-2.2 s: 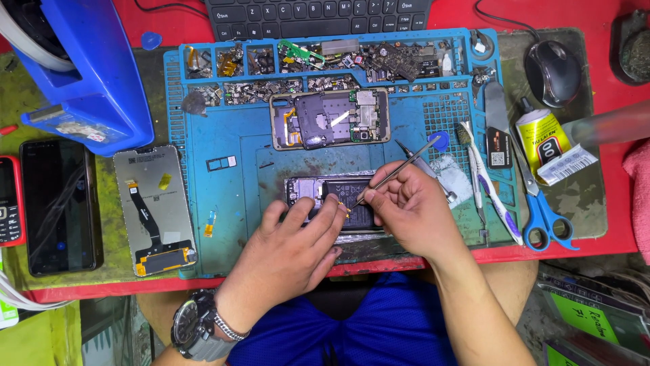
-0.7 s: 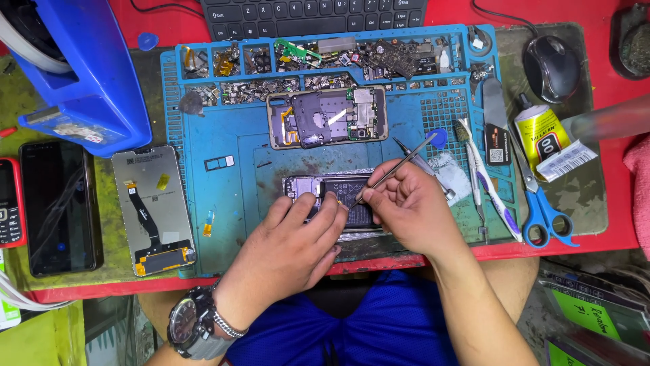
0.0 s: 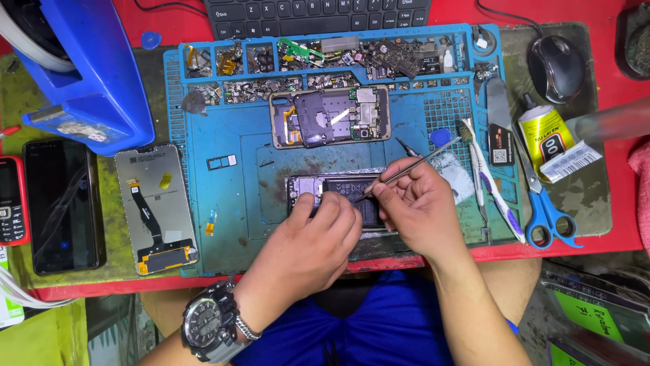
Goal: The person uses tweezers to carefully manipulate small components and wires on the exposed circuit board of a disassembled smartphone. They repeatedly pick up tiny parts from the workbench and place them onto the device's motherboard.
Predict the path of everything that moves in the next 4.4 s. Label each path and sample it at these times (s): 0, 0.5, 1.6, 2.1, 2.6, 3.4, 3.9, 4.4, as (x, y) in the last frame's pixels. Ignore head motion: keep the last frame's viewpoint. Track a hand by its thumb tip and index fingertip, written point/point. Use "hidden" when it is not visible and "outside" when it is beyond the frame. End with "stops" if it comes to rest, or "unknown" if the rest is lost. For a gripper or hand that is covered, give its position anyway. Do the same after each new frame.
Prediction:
metal tweezers: (404, 171) (408, 169) (407, 183) (432, 183) (417, 219) (316, 274) (309, 273) (343, 256)
left hand: (350, 246)/(346, 210) (340, 255)/(341, 210) (354, 259)/(344, 211) (349, 266)/(334, 223) (262, 278)/(254, 256) (248, 284)/(241, 264) (247, 284)/(242, 267) (251, 277)/(251, 268)
right hand: (375, 185)/(385, 178) (377, 183)/(387, 177) (387, 185)/(396, 179) (400, 185)/(407, 181) (395, 213)/(406, 210) (291, 263)/(297, 264) (287, 262)/(290, 263) (315, 252)/(321, 249)

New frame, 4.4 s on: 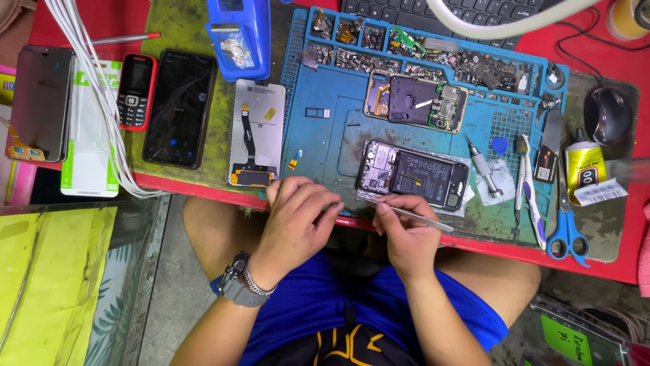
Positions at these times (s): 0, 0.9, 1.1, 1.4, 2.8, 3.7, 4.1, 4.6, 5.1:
metal tweezers: (406, 213) (431, 252) (437, 265) (440, 266) (438, 267) (437, 265) (435, 266) (441, 264) (432, 271)
left hand: (338, 205)/(341, 198) (354, 233)/(357, 221) (367, 248)/(368, 237) (371, 249)/(373, 237) stops
right hand: (383, 205)/(388, 204) (412, 253)/(423, 246) (415, 265)/(432, 262) (416, 267)/(434, 263) (413, 267)/(432, 264) (412, 265)/(430, 262) (410, 267)/(427, 264) (420, 264)/(437, 260) (408, 270)/(426, 271)

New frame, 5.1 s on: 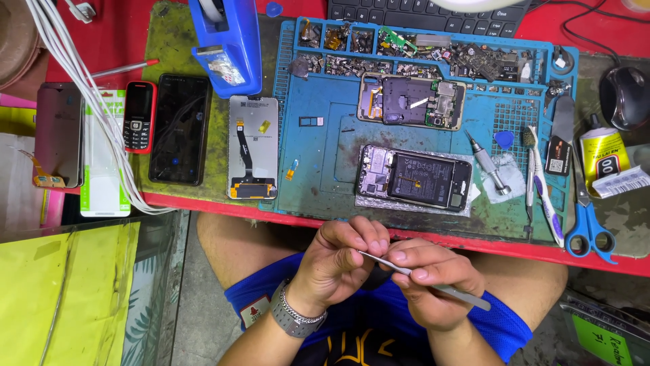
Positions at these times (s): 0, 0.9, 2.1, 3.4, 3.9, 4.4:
left hand: (359, 259)/(359, 248) (361, 260)/(361, 247) (360, 246)/(365, 237) (361, 233)/(371, 238) stops
right hand: (400, 278)/(417, 278) (401, 280)/(418, 278) (394, 270)/(409, 275) (398, 268)/(414, 271) (393, 265)/(405, 270) (399, 267)/(413, 272)

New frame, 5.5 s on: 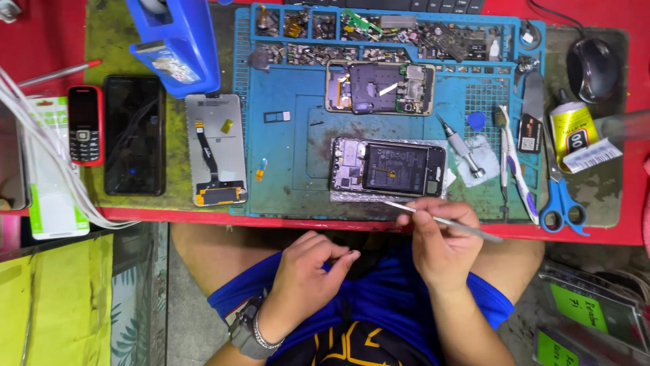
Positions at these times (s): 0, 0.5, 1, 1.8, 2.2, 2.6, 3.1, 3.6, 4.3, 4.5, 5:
metal tweezers: (443, 221) (465, 189) (467, 159) (433, 141) (432, 136) (427, 133) stops
left hand: (357, 255)/(346, 259) (367, 215)/(370, 204) (394, 215)/(390, 171) (384, 219)/(388, 176) (380, 216)/(384, 174) (380, 208)/(385, 172) (382, 203)/(386, 173) stops
right hand: (421, 216)/(433, 215) (436, 183)/(461, 182) (437, 163)/(470, 144) (410, 153)/(426, 131) (410, 150)/(423, 128) (406, 148)/(418, 128) stops

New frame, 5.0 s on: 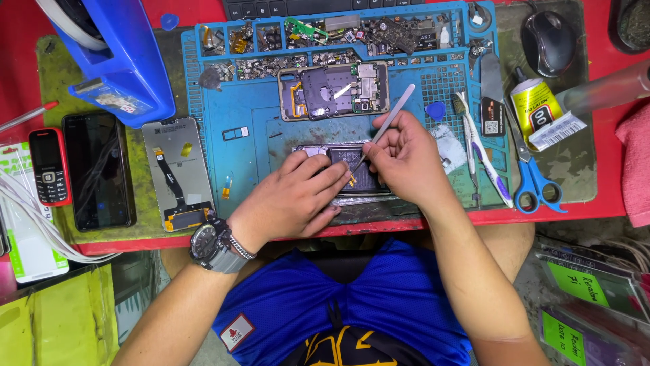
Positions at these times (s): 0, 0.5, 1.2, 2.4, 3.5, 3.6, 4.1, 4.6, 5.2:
metal tweezers: (384, 127) (385, 127) (389, 135) (408, 177) stops
left hand: (340, 207)/(344, 179) (344, 204)/(347, 178) (342, 207)/(345, 178) (346, 219)/(350, 180) stops
right hand: (366, 147)/(374, 126) (366, 148)/(375, 128) (372, 150)/(382, 130) (382, 174)/(397, 173) stops

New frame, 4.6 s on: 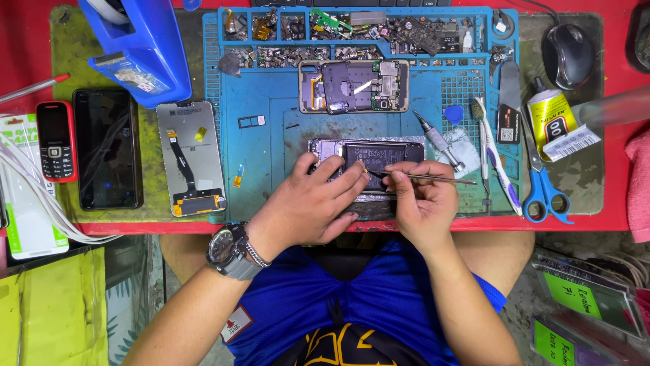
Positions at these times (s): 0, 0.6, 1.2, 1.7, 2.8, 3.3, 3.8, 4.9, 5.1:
left hand: (356, 215)/(364, 177) (356, 217)/(363, 178) (359, 211)/(362, 177) (360, 209)/(364, 177) (364, 204)/(368, 176) (353, 208)/(365, 176) (358, 206)/(365, 179) stops

